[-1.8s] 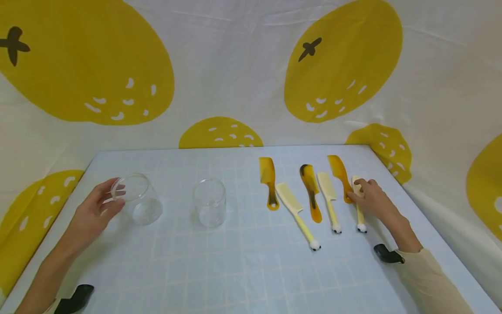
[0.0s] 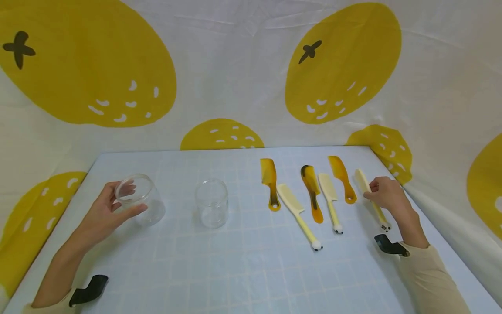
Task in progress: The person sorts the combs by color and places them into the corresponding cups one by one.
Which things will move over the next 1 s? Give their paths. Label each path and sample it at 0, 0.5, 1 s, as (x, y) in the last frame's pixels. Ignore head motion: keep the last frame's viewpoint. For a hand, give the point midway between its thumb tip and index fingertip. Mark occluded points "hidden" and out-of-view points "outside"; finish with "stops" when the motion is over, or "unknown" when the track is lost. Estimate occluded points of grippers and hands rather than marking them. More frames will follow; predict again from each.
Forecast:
cream comb with panda handle: (371, 197) (361, 185) (344, 177)
right hand: (371, 194) (361, 181) (344, 171)

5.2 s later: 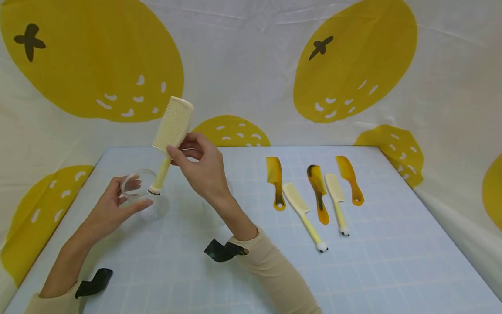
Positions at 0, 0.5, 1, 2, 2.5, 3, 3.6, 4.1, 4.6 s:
cream comb with panda handle: (169, 148) (160, 152) (155, 162) (148, 179) (151, 179) (144, 177) stops
right hand: (168, 145) (159, 151) (154, 159) (148, 176) (150, 175) (152, 170) (174, 157) (195, 150) (219, 158)

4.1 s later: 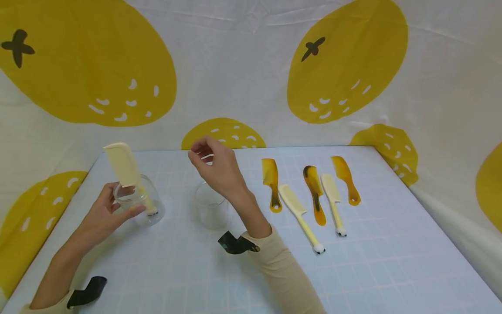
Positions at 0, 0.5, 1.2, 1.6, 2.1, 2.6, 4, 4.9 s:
cream comb with panda handle: (300, 215) (300, 215) (300, 215) (300, 215) (300, 215) (298, 217) (303, 211) (291, 202)
right hand: (188, 152) (213, 160) (242, 176) (258, 185) (274, 193) (284, 198) (291, 197) (287, 188)

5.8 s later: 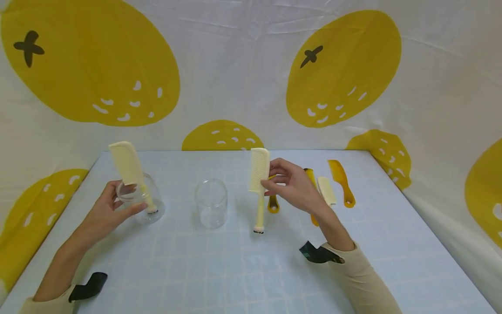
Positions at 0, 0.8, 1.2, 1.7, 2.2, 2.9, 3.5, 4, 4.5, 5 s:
cream comb with panda handle: (260, 190) (222, 184) (202, 178) (183, 166) (163, 153) (145, 165) (139, 183) stops
right hand: (261, 180) (224, 168) (205, 162) (189, 150) (169, 142) (146, 155) (134, 173) (143, 166) (166, 151) (201, 156)

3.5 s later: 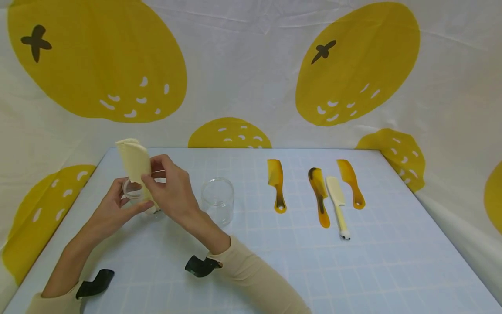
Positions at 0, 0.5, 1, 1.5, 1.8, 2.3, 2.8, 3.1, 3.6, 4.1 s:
right hand: (140, 171) (150, 165) (172, 150) (208, 155) (228, 159) (253, 168) (278, 173) (291, 173) (309, 169) (320, 173)

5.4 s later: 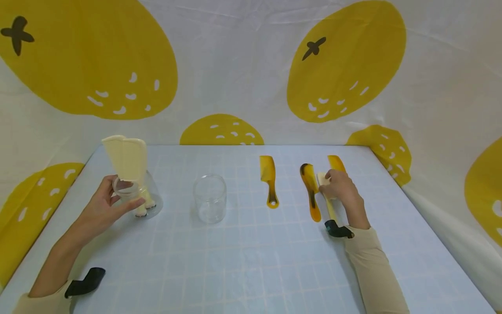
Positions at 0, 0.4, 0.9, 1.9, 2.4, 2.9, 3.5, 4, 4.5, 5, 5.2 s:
cream comb with panda handle: (327, 199) (329, 196) (329, 193) (313, 183) (296, 181) (272, 184) (240, 185) (213, 175) (184, 158) (167, 144) (161, 143)
right hand: (325, 184) (324, 181) (325, 175) (313, 163) (296, 164) (273, 168) (242, 168) (218, 154) (193, 143) (179, 132) (170, 133)

